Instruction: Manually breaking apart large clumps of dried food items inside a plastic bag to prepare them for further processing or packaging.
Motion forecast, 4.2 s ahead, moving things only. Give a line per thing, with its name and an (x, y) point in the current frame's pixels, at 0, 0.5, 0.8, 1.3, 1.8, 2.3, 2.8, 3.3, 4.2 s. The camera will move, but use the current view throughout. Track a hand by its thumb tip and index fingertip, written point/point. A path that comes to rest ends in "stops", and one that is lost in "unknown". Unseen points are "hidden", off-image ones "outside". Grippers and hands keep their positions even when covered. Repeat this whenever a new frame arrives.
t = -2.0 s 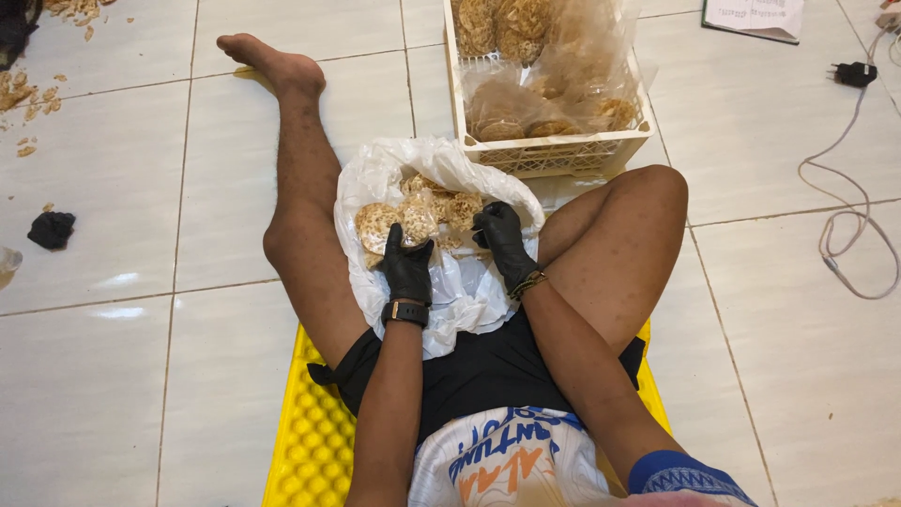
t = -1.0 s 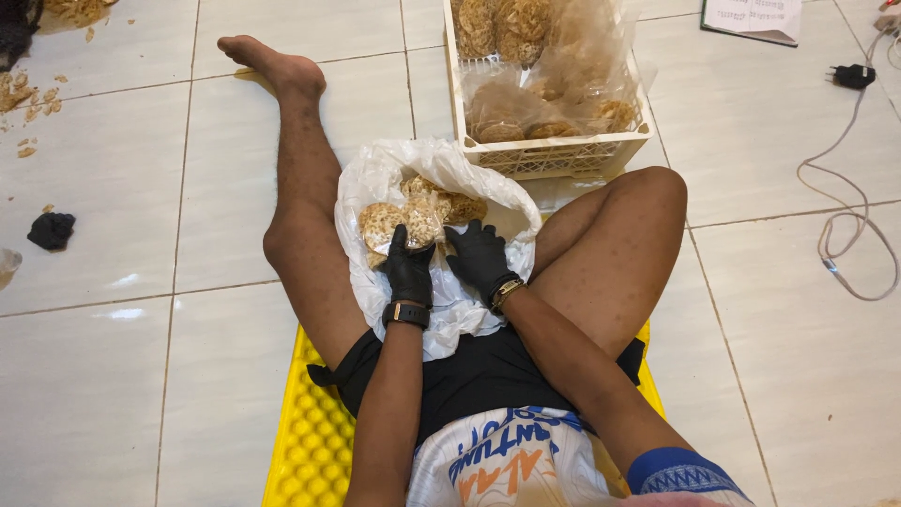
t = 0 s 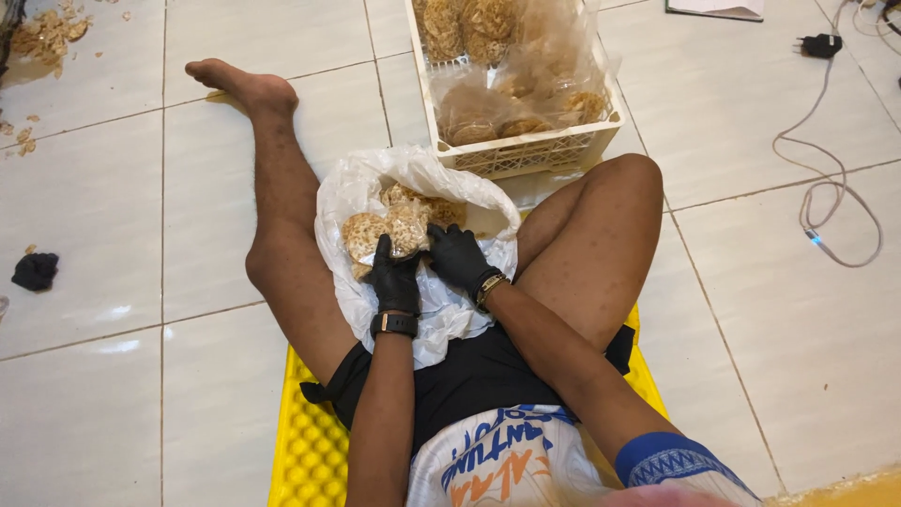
small clear pouch of round crackers: (389, 234) (390, 231) (390, 229) (394, 230) (401, 230) (408, 229) (410, 230) (414, 229) (386, 227)
left hand: (387, 237)/(391, 233) (388, 235)/(394, 234) (389, 233)/(395, 234) (380, 235)/(391, 231) (394, 232)/(398, 228) (408, 234)/(411, 235) (412, 234)/(416, 235) (416, 237)/(424, 239) (379, 240)/(395, 239)
right hand: (432, 265)/(429, 254) (426, 252)/(437, 247) (425, 254)/(438, 249) (451, 218)/(454, 196) (456, 208)/(465, 197) (447, 214)/(458, 210) (452, 217)/(457, 218) (450, 216)/(454, 210) (477, 197)/(490, 156)

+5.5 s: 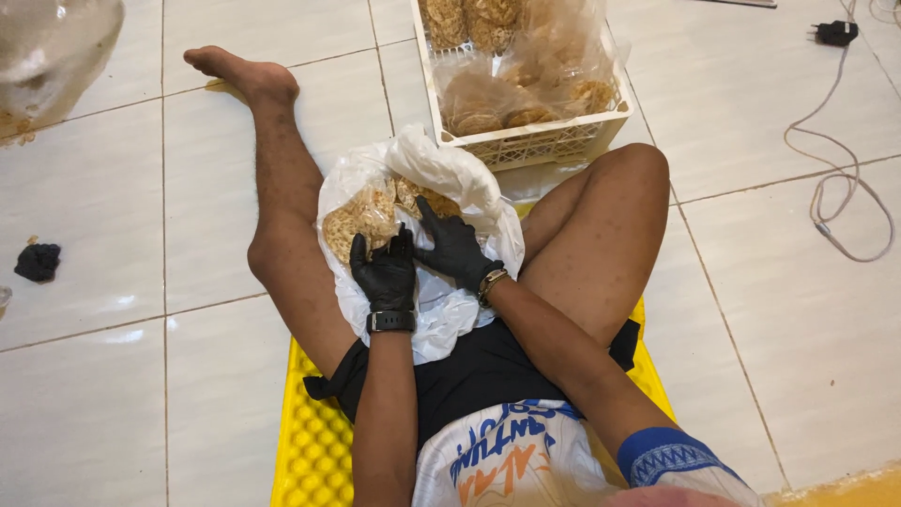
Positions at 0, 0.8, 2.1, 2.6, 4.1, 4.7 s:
small clear pouch of round crackers: (360, 223) (366, 216) (373, 223) (377, 226) (396, 230) (411, 214)
left hand: (356, 234)/(377, 227) (360, 242)/(374, 215) (361, 232)/(377, 217) (367, 232)/(378, 218) (390, 223)/(401, 220) (420, 225)/(388, 212)
right hand: (411, 250)/(420, 198) (449, 232)/(450, 216) (436, 246)/(412, 229) (437, 242)/(426, 234) (430, 227)/(432, 212) (438, 219)/(447, 214)

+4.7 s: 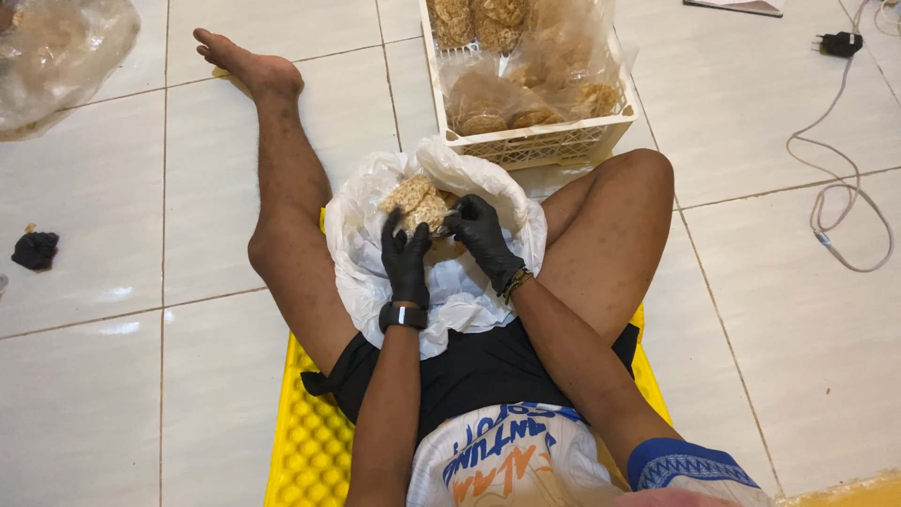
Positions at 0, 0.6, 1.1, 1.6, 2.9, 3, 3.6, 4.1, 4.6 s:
left hand: (426, 221)/(395, 208) (425, 235)/(410, 230) (436, 231)/(424, 223) (435, 236)/(425, 239) (442, 233)/(432, 233) (443, 234)/(432, 232) (439, 247)/(439, 247) (445, 241)/(434, 222) (461, 245)/(445, 250)

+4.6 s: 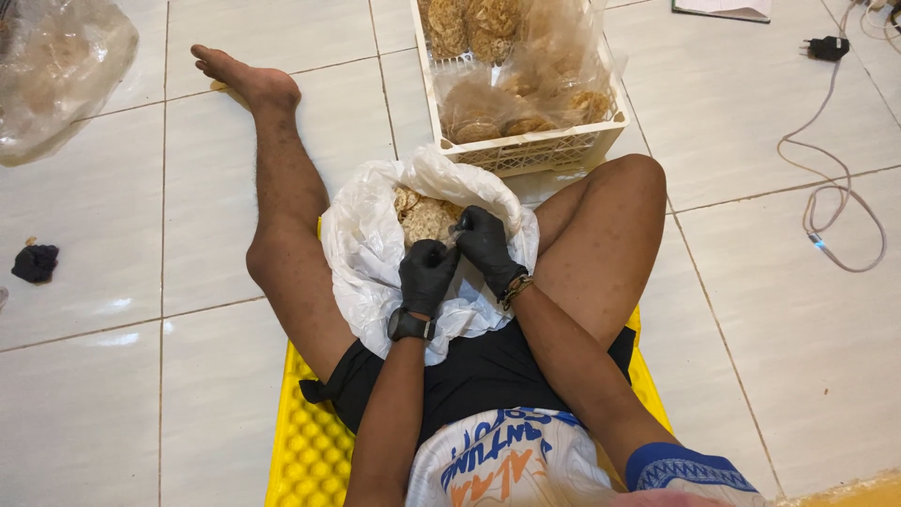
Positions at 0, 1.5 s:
left hand: (459, 248)/(444, 254) (439, 250)/(432, 237)
right hand: (453, 234)/(460, 228) (453, 226)/(453, 209)

